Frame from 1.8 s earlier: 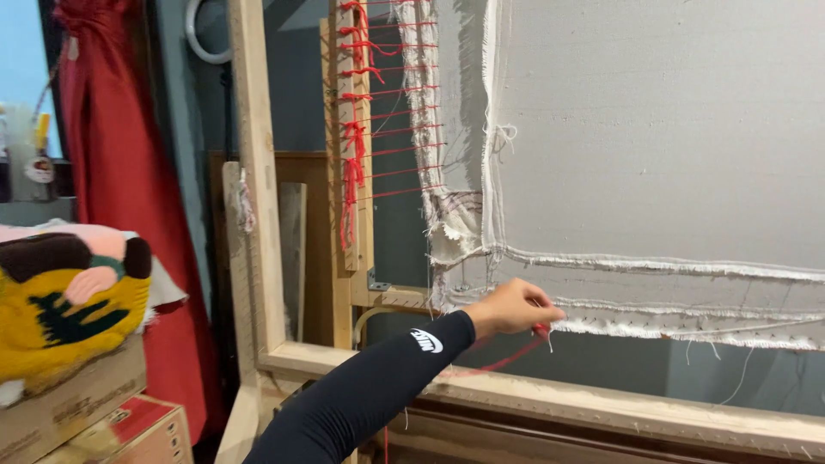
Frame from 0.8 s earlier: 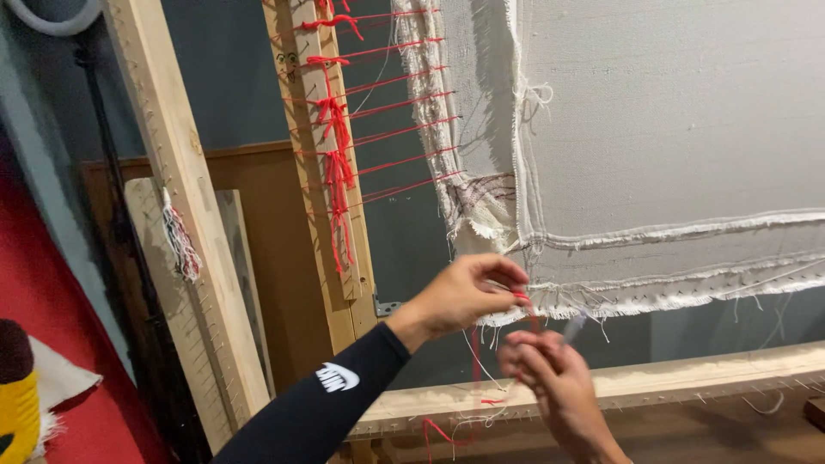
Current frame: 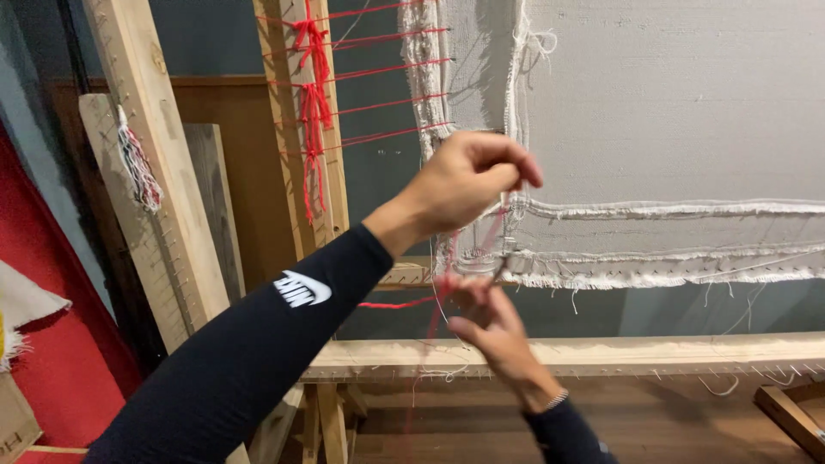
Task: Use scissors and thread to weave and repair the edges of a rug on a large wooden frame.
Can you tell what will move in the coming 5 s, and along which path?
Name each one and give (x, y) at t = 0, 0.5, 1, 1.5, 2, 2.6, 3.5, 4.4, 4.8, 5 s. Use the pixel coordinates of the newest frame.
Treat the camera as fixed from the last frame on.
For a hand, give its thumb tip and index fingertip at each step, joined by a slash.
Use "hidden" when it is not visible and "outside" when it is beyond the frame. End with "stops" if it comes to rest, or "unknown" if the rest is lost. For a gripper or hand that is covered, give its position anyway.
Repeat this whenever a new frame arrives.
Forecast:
small metal scissors: (496, 275) (627, 258) (520, 200) (516, 188) (499, 195) (535, 182) (541, 172) (492, 237) (545, 156) (559, 166)
length of red yarn: (441, 294) (429, 313) (386, 330) (393, 341) (396, 342) (397, 350) (406, 360) stops
left hand: (506, 172)/(528, 184) (422, 173)/(430, 188) (449, 188)/(449, 180) (451, 184)/(465, 183) (459, 184)/(466, 179) (465, 179)/(472, 176) (475, 189)/(478, 180) (472, 191)/(478, 187) (479, 182)/(479, 181) (479, 181)/(477, 179)
right hand: (457, 323)/(460, 288) (592, 259)/(565, 269) (484, 191)/(484, 178) (473, 182)/(474, 172) (465, 187)/(469, 173) (495, 178)/(495, 171) (526, 181)/(511, 183) (481, 217)/(479, 179) (525, 186)/(516, 200) (536, 176)/(516, 188)

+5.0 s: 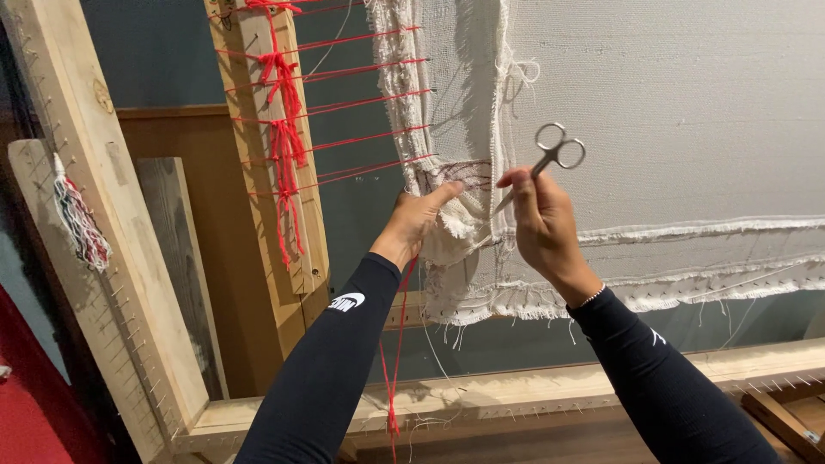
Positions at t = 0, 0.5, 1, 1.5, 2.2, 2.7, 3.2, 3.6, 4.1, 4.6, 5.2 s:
small metal scissors: (539, 168) (530, 189) (507, 190) (490, 190) (500, 181) (484, 200) (480, 199) (486, 161) (478, 205) (491, 174) (485, 203)
left hand: (459, 186)/(456, 184) (461, 189)/(460, 186) (452, 187)/(456, 186) (447, 188)/(449, 190) (445, 189)/(449, 189) (442, 188)/(447, 190) (443, 190)/(447, 193) (443, 192)/(445, 193) (440, 183)/(443, 186) (445, 185)/(449, 185) (443, 187)/(439, 189)
right hand: (518, 178)/(498, 191) (498, 182)/(492, 177) (475, 188)/(477, 179) (456, 189)/(459, 177) (467, 185)/(467, 175) (459, 195)/(454, 180) (455, 196)/(450, 184) (454, 177)/(454, 175) (459, 204)/(450, 188) (456, 185)/(454, 183) (456, 208)/(452, 194)

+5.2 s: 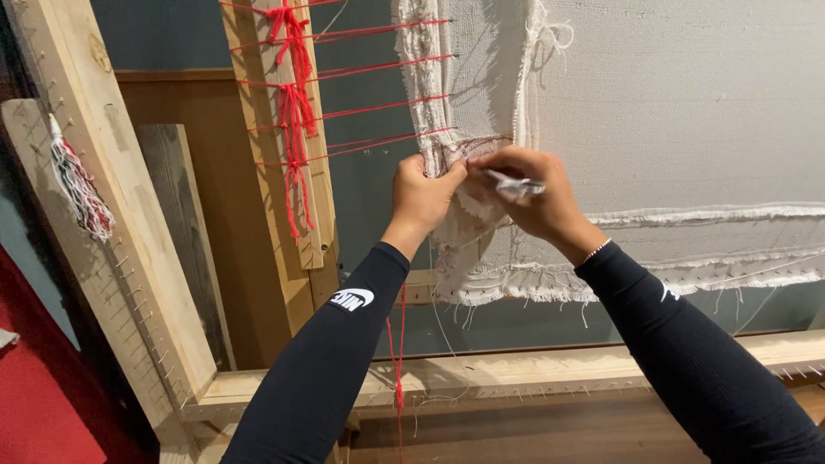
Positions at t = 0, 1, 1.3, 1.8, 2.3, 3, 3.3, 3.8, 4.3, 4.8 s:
small metal scissors: (508, 182) (571, 165) (487, 215) (415, 349) (367, 437) (448, 370) (488, 304) (523, 211) (504, 201) (485, 192)
length of red yarn: (400, 354) (394, 354) (421, 346) (405, 402) (423, 430) (452, 417) (441, 406) (414, 394) (416, 377) (412, 374)
long white thread: (434, 307) (434, 307) (434, 307) (434, 307) (434, 307) (434, 307) (434, 307) (434, 307) (442, 249) (442, 257)
left hand: (461, 163)/(456, 165) (440, 161)/(413, 158) (462, 166)/(462, 167) (436, 293)/(435, 295) (360, 410)/(397, 413) (453, 357)/(451, 370) (475, 309)/(466, 307) (461, 188)/(452, 181) (451, 169)/(452, 172) (450, 171)/(448, 172)
right hand: (477, 186)/(472, 170) (525, 176)/(512, 177) (461, 226)/(451, 206) (502, 241)/(498, 248) (435, 367)/(436, 359) (427, 353)/(410, 319) (487, 315)/(477, 297) (548, 223)/(523, 247) (522, 212)/(523, 239) (486, 211)/(500, 230)

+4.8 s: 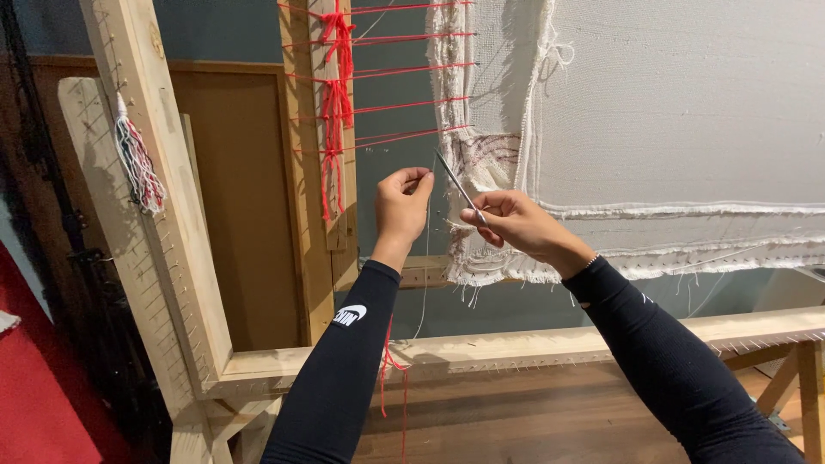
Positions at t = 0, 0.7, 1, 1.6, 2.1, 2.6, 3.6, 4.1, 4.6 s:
small metal scissors: (464, 193) (515, 199) (558, 216) (711, 180) (593, 249) (536, 219) (517, 212) stops
length of red yarn: (391, 367) (395, 361) (393, 349) (398, 384) (402, 389) (399, 393) (413, 388) stops
long white thread: (427, 251) (457, 272) (477, 240) (624, 254) (557, 315) stops
frayed white fabric scrap: (487, 180) (487, 180) (487, 180) (487, 180) (487, 180) (487, 180) (478, 191) (472, 191) (471, 189)
left hand: (429, 173)/(427, 174) (460, 200)/(462, 194) (402, 204)/(400, 195) (433, 255)/(424, 256) (443, 265)/(430, 260) (444, 269)/(429, 260) (476, 192)/(475, 201) (473, 193)/(474, 202) (481, 189)/(475, 204)
right hand: (465, 211)/(477, 229) (465, 235)/(471, 226) (522, 253)/(525, 252) (648, 189)/(656, 189) (585, 285)/(582, 275) (523, 251)/(561, 245) (529, 246)/(540, 219) stops

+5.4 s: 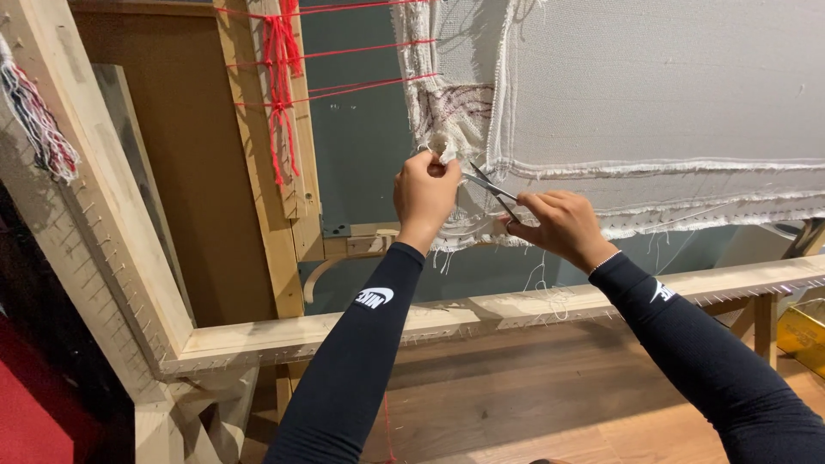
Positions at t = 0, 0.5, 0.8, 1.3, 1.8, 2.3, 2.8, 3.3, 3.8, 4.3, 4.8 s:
small metal scissors: (495, 191) (490, 190) (482, 189) (480, 196) (477, 198) (473, 192) (472, 188) (472, 186) (475, 184) (476, 180) (478, 177)
length of red yarn: (388, 406) (392, 370) (390, 361) (391, 356) (392, 354) (392, 350) (392, 351) (392, 350) (393, 354) (388, 376) (388, 372)
frayed white fabric scrap: (445, 148) (449, 154) (446, 148) (445, 148) (445, 148) (447, 153) (447, 152) (446, 152) (447, 154) (453, 164) (457, 165)
left hand: (458, 161)/(447, 173) (453, 165)/(448, 164) (452, 165)/(447, 164) (452, 165)/(447, 164) (453, 166)/(448, 165) (451, 168)/(447, 167) (452, 169)/(448, 167) (454, 170)/(449, 168) (456, 172)/(450, 172) (448, 149)/(439, 157) (446, 154)/(442, 162)
right hand: (502, 225)/(520, 205) (497, 225)/(514, 206) (487, 220)/(503, 208) (482, 224)/(496, 214) (479, 227)/(494, 223) (470, 223)/(489, 217) (471, 220)/(490, 214) (472, 217)/(490, 210) (473, 212)/(494, 206) (474, 210)/(499, 202) (483, 207)/(502, 193)

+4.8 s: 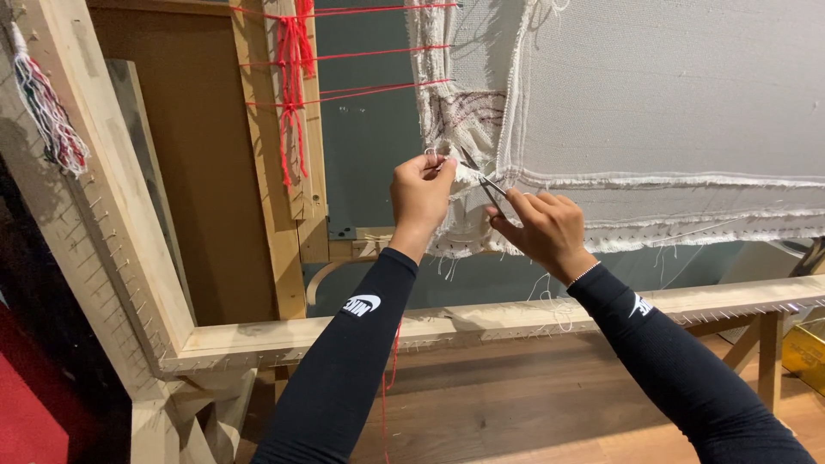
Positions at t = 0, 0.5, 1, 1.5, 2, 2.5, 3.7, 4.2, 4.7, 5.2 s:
small metal scissors: (485, 182) (485, 180) (486, 179) (487, 177) (476, 171) (475, 173) (534, 188) (534, 264) (516, 232) (486, 177)
length of red yarn: (389, 374) (390, 367) (391, 366) (391, 366) (392, 378) (394, 373) (394, 349) (389, 363) (391, 358) (384, 352)
frayed white fabric scrap: (464, 170) (466, 168) (468, 171) (467, 170) (460, 173) (462, 173) (496, 203) (558, 307) stops
left hand: (453, 159)/(449, 166) (453, 159)/(451, 168) (457, 159)/(455, 167) (458, 160)/(456, 167) (452, 147)/(451, 158) (452, 152)/(453, 164) (487, 193)/(483, 193) (459, 179)/(447, 183) (445, 171)/(432, 172) (430, 153)/(424, 147)
right hand: (488, 212)/(509, 199) (486, 204)/(506, 192) (484, 203)/(503, 191) (484, 204)/(500, 188) (482, 201)/(502, 187) (481, 200)/(498, 185) (499, 218)/(508, 215) (553, 287)/(550, 271) (531, 283)/(518, 275) (498, 217)/(504, 184)

